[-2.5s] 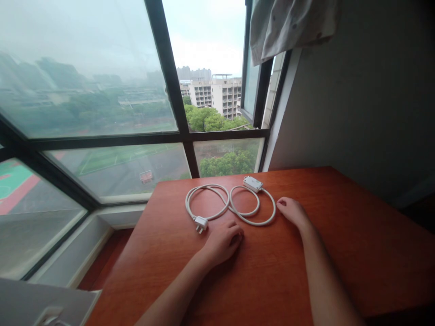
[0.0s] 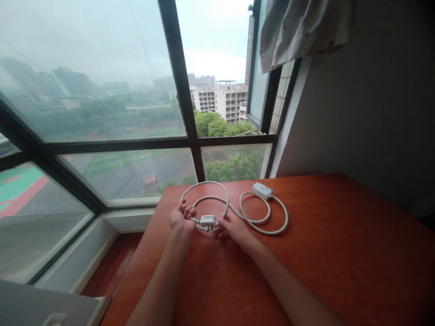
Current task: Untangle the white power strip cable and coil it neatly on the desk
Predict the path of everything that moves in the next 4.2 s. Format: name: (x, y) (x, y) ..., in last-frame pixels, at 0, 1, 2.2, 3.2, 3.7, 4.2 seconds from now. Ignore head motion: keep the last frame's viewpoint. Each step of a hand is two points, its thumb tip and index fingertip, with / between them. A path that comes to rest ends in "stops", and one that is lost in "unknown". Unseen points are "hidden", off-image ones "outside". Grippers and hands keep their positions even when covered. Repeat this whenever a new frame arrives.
white power strip with cable: (233, 208) (239, 205) (244, 205) (242, 207) (238, 205) (251, 208)
left hand: (184, 202)/(181, 203) (196, 205)/(194, 209) (222, 215)/(219, 225) (228, 208)/(226, 216) (190, 189)/(192, 194) (221, 211)/(219, 218)
right hand: (215, 219)/(218, 221) (229, 208)/(230, 208) (240, 201)/(237, 203) (222, 218)/(217, 211) (242, 216)/(236, 214) (248, 218)/(245, 218)

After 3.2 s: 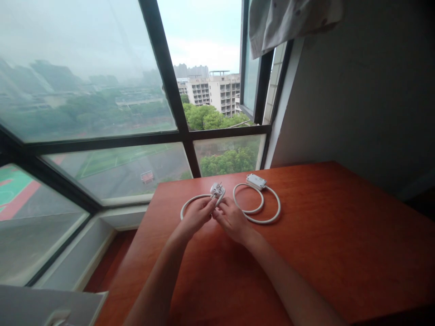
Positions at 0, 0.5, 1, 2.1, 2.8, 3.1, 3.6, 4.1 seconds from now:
white power strip with cable: (235, 199) (231, 198) (245, 200) (255, 202) (259, 204) (259, 205) (260, 202) (264, 196)
left hand: (221, 201)/(220, 209) (180, 184)/(183, 189) (214, 205)/(212, 212) (222, 214)/(220, 216) (213, 215)/(216, 211) (214, 214)/(216, 213) (211, 213)/(214, 216) (211, 192)/(210, 202)
right hand: (216, 212)/(210, 205) (237, 208)/(231, 206) (242, 210)/(239, 210) (315, 181)/(310, 177) (335, 199)/(332, 199) (282, 190)/(278, 189) (235, 196)/(238, 202) (247, 186)/(247, 191)

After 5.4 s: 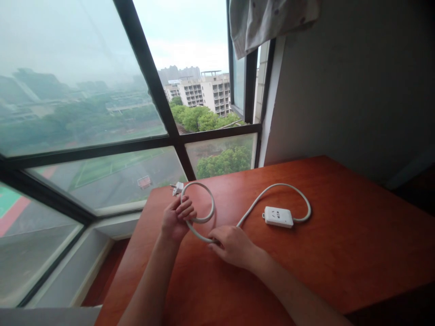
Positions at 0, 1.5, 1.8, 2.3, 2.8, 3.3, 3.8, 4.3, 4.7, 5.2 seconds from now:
white power strip with cable: (243, 214) (237, 199) (233, 199) (234, 213) (244, 216) (248, 218) (242, 222) (237, 222) (238, 220) (241, 223)
left hand: (184, 196)/(182, 202) (191, 193)/(190, 203) (198, 191)/(197, 202) (216, 209)/(213, 221) (200, 208)/(197, 219) (197, 207)/(196, 217) (198, 208)/(197, 217) (208, 213)/(206, 228) (212, 207)/(216, 220) (219, 210)/(218, 226)
right hand: (211, 245)/(210, 244) (270, 141)/(262, 144) (251, 146)/(245, 145) (235, 166)/(230, 156) (272, 165)/(268, 167) (287, 177)/(285, 179) (264, 204)/(269, 218) (247, 206)/(245, 203) (254, 201)/(253, 213) (262, 206)/(256, 203)

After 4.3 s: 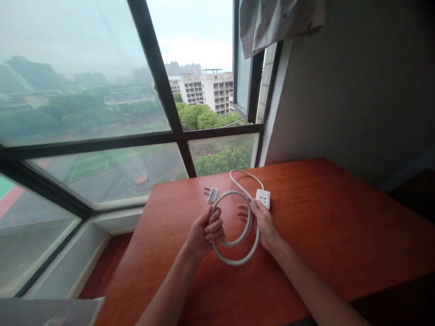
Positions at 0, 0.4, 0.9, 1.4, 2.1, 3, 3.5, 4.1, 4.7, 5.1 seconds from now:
white power strip with cable: (239, 217) (241, 216) (243, 218) (246, 218) (246, 218) (219, 201) (214, 202) (219, 211) (218, 214) (216, 217)
left hand: (212, 207)/(210, 222) (216, 203)/(219, 216) (222, 206)/(221, 221) (235, 217)/(229, 225) (237, 227)/(234, 232) (191, 197)/(189, 205) (187, 199)/(185, 205) (206, 205)/(199, 210) (205, 206)/(204, 211) (200, 211)/(199, 213)
right hand: (249, 203)/(247, 200) (257, 198)/(255, 209) (264, 203)/(257, 200) (261, 209)/(252, 208) (262, 210)/(250, 216) (237, 195)/(232, 192) (231, 210)/(227, 208) (241, 209)/(246, 208) (233, 209)/(234, 213) (227, 212)/(226, 211)

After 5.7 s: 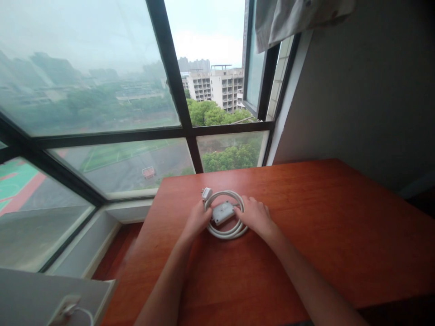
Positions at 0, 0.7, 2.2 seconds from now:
left hand: (210, 209)/(212, 209) (211, 205)/(205, 212) (203, 197)/(200, 194)

